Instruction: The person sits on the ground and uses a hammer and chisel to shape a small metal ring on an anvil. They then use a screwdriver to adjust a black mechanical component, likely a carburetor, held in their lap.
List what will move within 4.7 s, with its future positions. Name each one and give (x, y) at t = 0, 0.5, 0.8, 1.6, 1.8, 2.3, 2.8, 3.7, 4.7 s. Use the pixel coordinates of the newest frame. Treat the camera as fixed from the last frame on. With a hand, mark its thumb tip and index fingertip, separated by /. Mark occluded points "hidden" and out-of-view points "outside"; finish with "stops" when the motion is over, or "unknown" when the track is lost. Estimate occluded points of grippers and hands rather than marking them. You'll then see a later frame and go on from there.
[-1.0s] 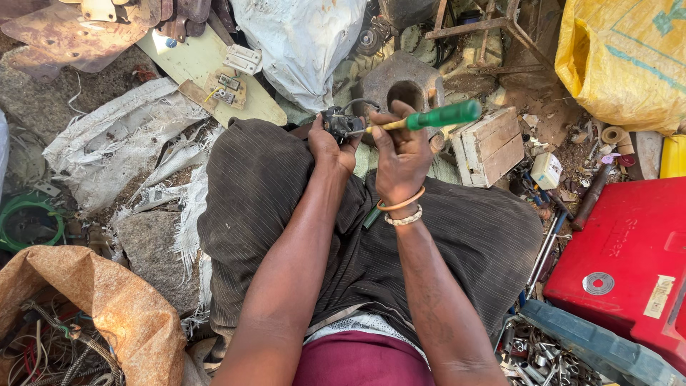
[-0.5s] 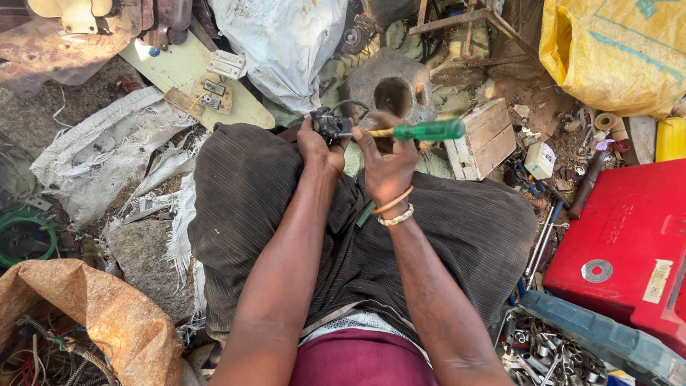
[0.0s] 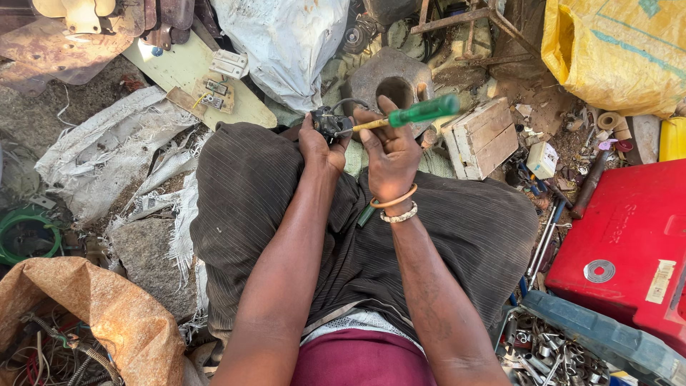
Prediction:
green-handled screwdriver with yellow shaft: (396, 119) (419, 145) (356, 153) (355, 160) (355, 159) (359, 164) (430, 141) (412, 191) (371, 213)
black mechanical component (carburetor): (331, 124) (332, 130) (333, 125) (341, 132) (342, 132) (344, 139) (357, 140) (344, 140) (334, 131)
left hand: (306, 117)/(326, 112) (307, 117)/(323, 113) (313, 112)/(328, 116) (321, 115)/(333, 123) (324, 115)/(336, 125) (331, 120)/(340, 132) (338, 116)/(334, 125) (338, 109)/(343, 112) (321, 107)/(326, 111)
right hand: (359, 131)/(379, 102) (371, 131)/(377, 122) (349, 149)/(349, 133) (351, 154)/(355, 146) (354, 158)/(355, 143) (357, 168)/(362, 152) (400, 122)/(402, 127) (402, 220)/(405, 179) (370, 233)/(378, 216)

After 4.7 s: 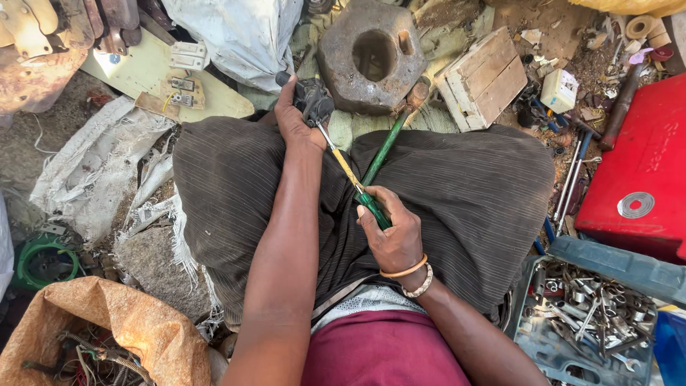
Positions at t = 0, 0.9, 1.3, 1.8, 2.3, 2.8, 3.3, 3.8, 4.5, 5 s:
green-handled screwdriver with yellow shaft: (357, 187) (367, 180) (363, 177) (366, 158) (397, 191) (410, 183) (415, 175) (410, 188) (393, 193) (388, 184)
black mechanical component (carburetor): (312, 101) (316, 99) (319, 99) (305, 88) (365, 128) (365, 131) (362, 136) (351, 128) (311, 119) (314, 106)
left hand: (291, 78)/(299, 80) (302, 74)/(311, 74) (299, 73)/(304, 75) (284, 72)/(292, 72) (351, 111)/(354, 116) (354, 114)/(357, 124) (345, 113)/(347, 124) (339, 109)/(344, 116) (292, 94)/(304, 91) (288, 92)/(298, 86)
right hand: (359, 208)/(366, 188) (383, 191)/(370, 185) (373, 177)/(359, 176) (369, 171)/(375, 146) (406, 202)/(397, 193) (414, 183)/(405, 177) (415, 177)/(411, 171) (414, 185)/(409, 184) (403, 187)/(401, 180) (393, 196)/(388, 187)

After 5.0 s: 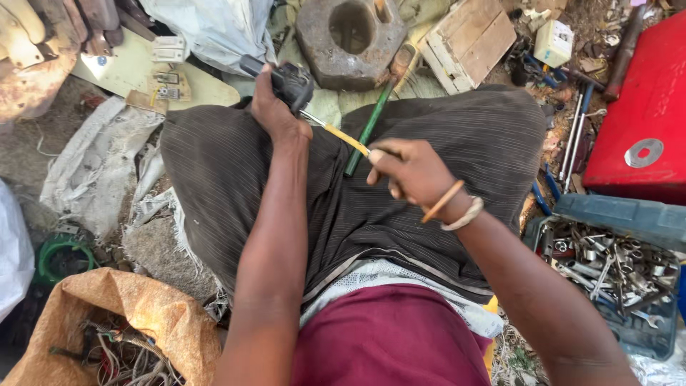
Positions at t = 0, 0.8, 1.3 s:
green-handled screwdriver with yellow shaft: (367, 152) (360, 110) (333, 77)
right hand: (372, 163)/(368, 156) (379, 111)/(393, 93) (344, 76)/(369, 29)

